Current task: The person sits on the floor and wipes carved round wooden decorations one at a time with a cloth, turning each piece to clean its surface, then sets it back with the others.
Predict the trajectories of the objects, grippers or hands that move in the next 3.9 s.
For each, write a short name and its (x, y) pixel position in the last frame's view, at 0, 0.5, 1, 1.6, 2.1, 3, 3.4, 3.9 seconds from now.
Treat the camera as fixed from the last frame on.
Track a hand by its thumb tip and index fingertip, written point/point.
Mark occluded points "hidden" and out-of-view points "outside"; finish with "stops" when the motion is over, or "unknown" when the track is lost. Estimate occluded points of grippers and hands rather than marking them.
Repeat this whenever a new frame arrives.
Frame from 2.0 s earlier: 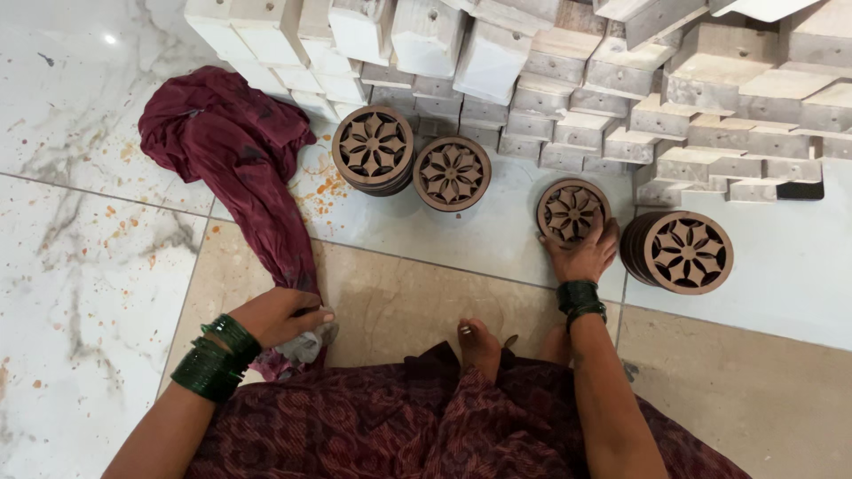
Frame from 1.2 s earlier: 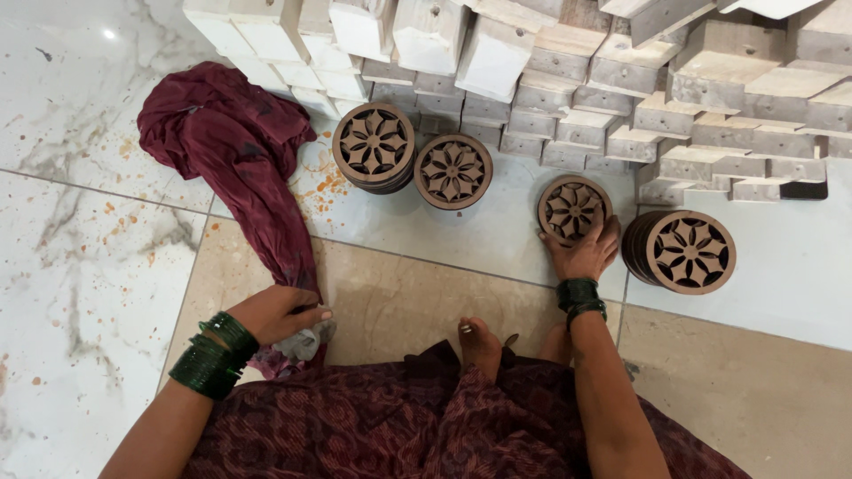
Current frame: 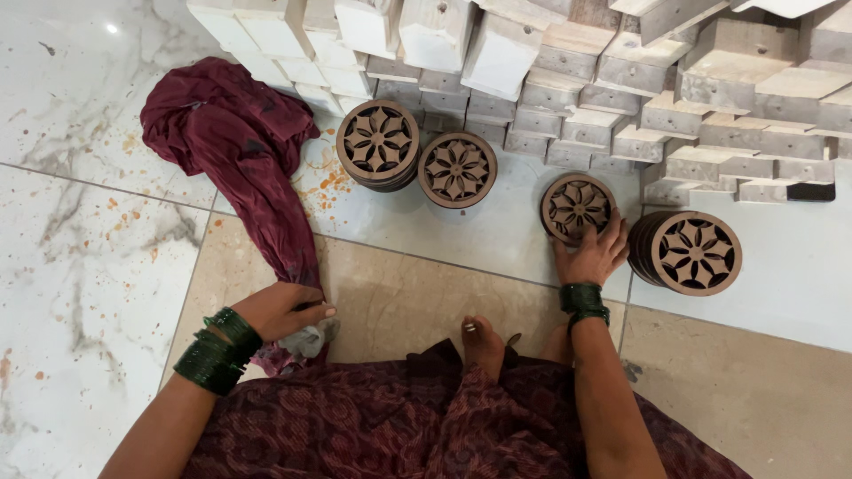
grey wiping rag: (309, 339) (316, 322) (330, 310) (344, 274) (353, 284) (350, 259) (402, 295) (416, 335)
carved round wooden disc: (458, 169) (458, 169) (458, 169) (457, 167) (496, 182) (459, 260) (453, 290) (438, 328)
left hand: (332, 312)/(323, 310) (334, 292)/(316, 299) (333, 283)/(327, 289) (314, 251)/(315, 267) (346, 272)/(338, 248) (327, 267)/(344, 276) (409, 357)/(420, 305) (421, 323)/(426, 305)
right hand: (551, 237)/(579, 230) (552, 242)/(572, 232) (534, 236)/(558, 212) (458, 214)/(460, 194) (521, 203)/(523, 196) (486, 276)/(471, 272) (438, 323)/(427, 316) (420, 340)/(423, 334)

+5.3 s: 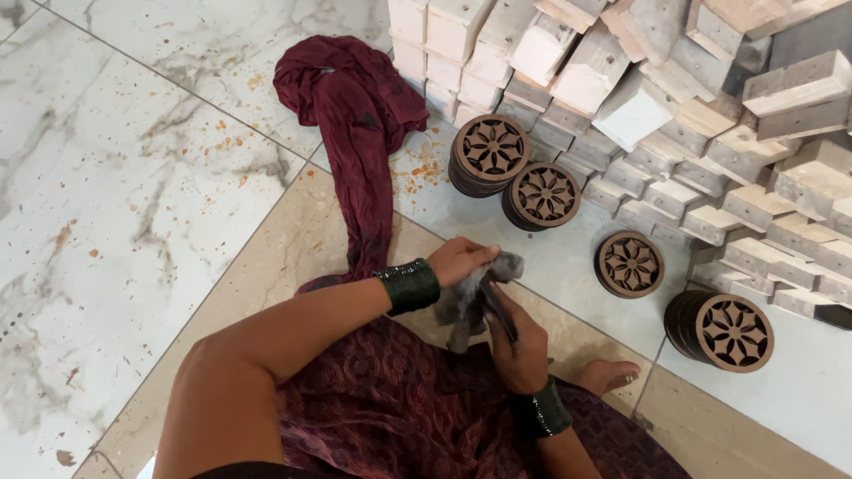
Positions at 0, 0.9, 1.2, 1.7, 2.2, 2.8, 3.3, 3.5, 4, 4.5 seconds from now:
grey wiping rag: (471, 295) (518, 279) (516, 297) (492, 289) (480, 287) (484, 305) (487, 290) (513, 301) (464, 296) (512, 264)
carved round wooden disc: (498, 309) (501, 311) (502, 316) (481, 320) (507, 311) (496, 323) (506, 326) (505, 325) (505, 309) (520, 309)
left hand: (498, 247)/(490, 262) (513, 270)/(512, 276) (519, 289)/(523, 291) (503, 262)/(499, 272) (499, 240)/(500, 251) (508, 273)/(504, 274) (500, 241)/(497, 246) (520, 282)/(518, 280) (494, 246)/(492, 254) (508, 255)/(527, 244)
right hand: (488, 316)/(495, 288) (494, 316)/(499, 294) (492, 320)/(490, 314) (481, 320)/(483, 297) (508, 314)/(512, 290) (487, 321)/(489, 302) (500, 324)/(499, 305) (495, 320)/(503, 296) (536, 321)/(553, 290) (557, 305)/(548, 274)

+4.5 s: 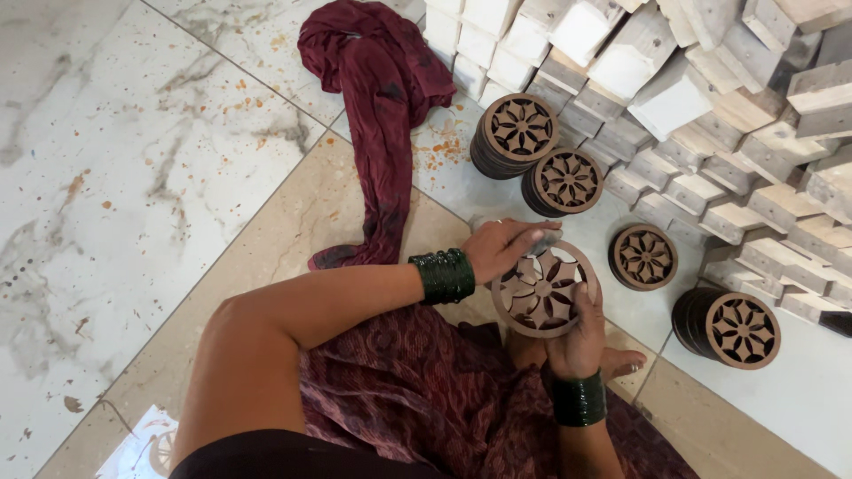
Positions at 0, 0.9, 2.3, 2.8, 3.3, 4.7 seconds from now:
grey wiping rag: (541, 242) (492, 303) (493, 310) (479, 303) (468, 306) (472, 295)
carved round wooden disc: (543, 289) (562, 282) (563, 280) (548, 296) (539, 306) (543, 290)
left hand: (539, 233)/(556, 224) (536, 239)/(541, 229) (532, 250)/(528, 243) (532, 261)/(529, 250) (530, 265)/(531, 258) (524, 252)/(525, 244)
right hand: (582, 286)/(573, 256) (601, 286)/(607, 259) (610, 283)/(602, 264) (594, 280)/(590, 260) (579, 285)/(570, 264) (584, 293)/(576, 266)

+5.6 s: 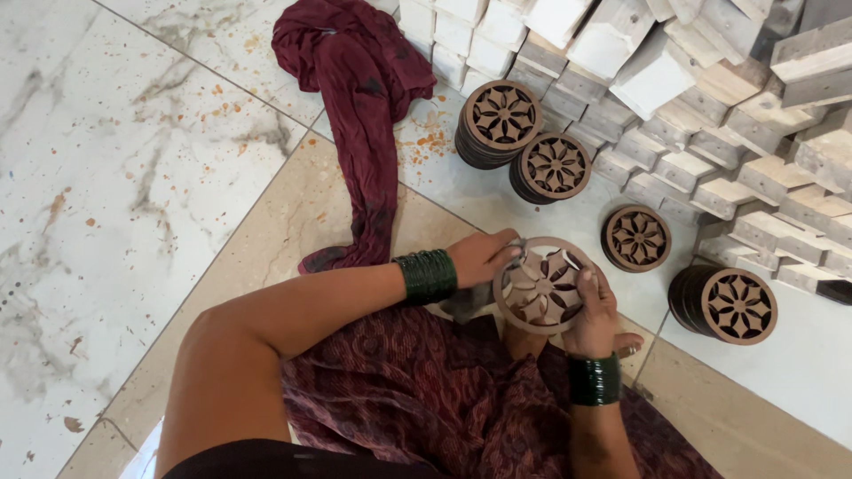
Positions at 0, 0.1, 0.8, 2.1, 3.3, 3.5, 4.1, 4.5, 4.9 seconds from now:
grey wiping rag: (469, 301) (474, 302) (476, 280) (396, 235) (407, 248) (411, 256) (451, 260) (466, 258) (482, 255)
carved round wooden disc: (543, 285) (546, 279) (526, 262) (639, 235) stops
left hand: (517, 251)/(513, 246) (520, 248)/(515, 243) (506, 253)/(499, 235) (425, 227)/(426, 215) (441, 238)/(450, 221) (453, 249)/(461, 229) (496, 260)/(506, 230) (488, 251)/(492, 226) (452, 259)/(461, 247)
right hand: (587, 272)/(574, 256) (593, 269)/(579, 254) (529, 283)/(605, 240) (600, 239)/(681, 220) (578, 324)/(650, 305) (564, 340)/(657, 318) (528, 300)/(562, 259) (483, 312)/(476, 268) (449, 358)/(448, 314)

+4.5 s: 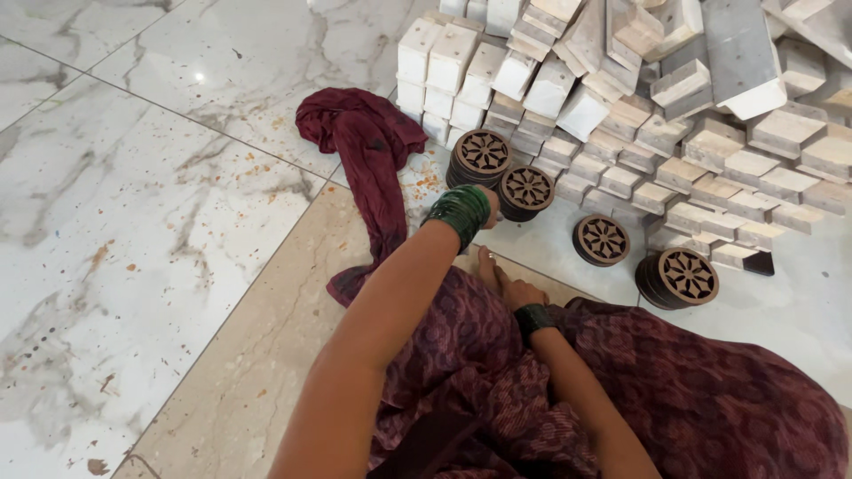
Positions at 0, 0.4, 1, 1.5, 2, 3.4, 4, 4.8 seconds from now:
grey wiping rag: (478, 240) (490, 235) (513, 227) (514, 229) (509, 234) (461, 207) (464, 214) (462, 201)
left hand: (496, 226)/(494, 212) (468, 238)/(472, 233) (512, 236)/(519, 224) (514, 237)/(519, 225) (512, 242)/(518, 231) (478, 184)/(480, 162) (446, 178)/(430, 204) (446, 179)/(451, 196)
right hand: (497, 281)/(486, 249) (475, 324)/(468, 291) (505, 295)/(508, 269) (483, 306)/(486, 305) (484, 320)/(479, 330) (500, 314)/(497, 304) (523, 266)/(521, 249) (538, 169)/(544, 158)

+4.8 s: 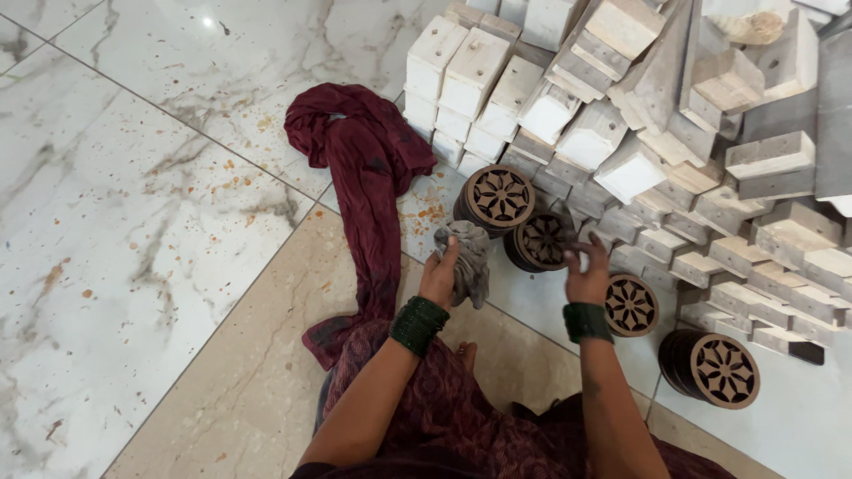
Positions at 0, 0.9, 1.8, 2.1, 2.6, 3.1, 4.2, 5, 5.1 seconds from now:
grey wiping rag: (466, 261) (480, 295) (491, 304) (486, 334) (496, 312) (487, 329) (485, 307) (489, 297) (492, 296)
carved round wooden disc: (564, 232) (489, 328) (498, 337) (500, 352) (503, 341) (507, 352) (533, 298) (530, 303) (528, 312)
left hand: (449, 237)/(454, 247) (499, 268)/(499, 269) (506, 294)/(506, 286) (518, 309)/(523, 312) (507, 301)/(509, 291) (517, 299)/(519, 311) (496, 273)/(490, 273) (497, 279)/(488, 261) (501, 286)/(489, 263)
right hand: (564, 241)/(572, 230) (488, 353)/(493, 334) (501, 352)/(493, 321) (505, 379)/(495, 347) (502, 362)/(503, 331) (502, 374)/(506, 346) (568, 319)/(565, 293) (558, 315)/(567, 287) (559, 317)/(556, 291)

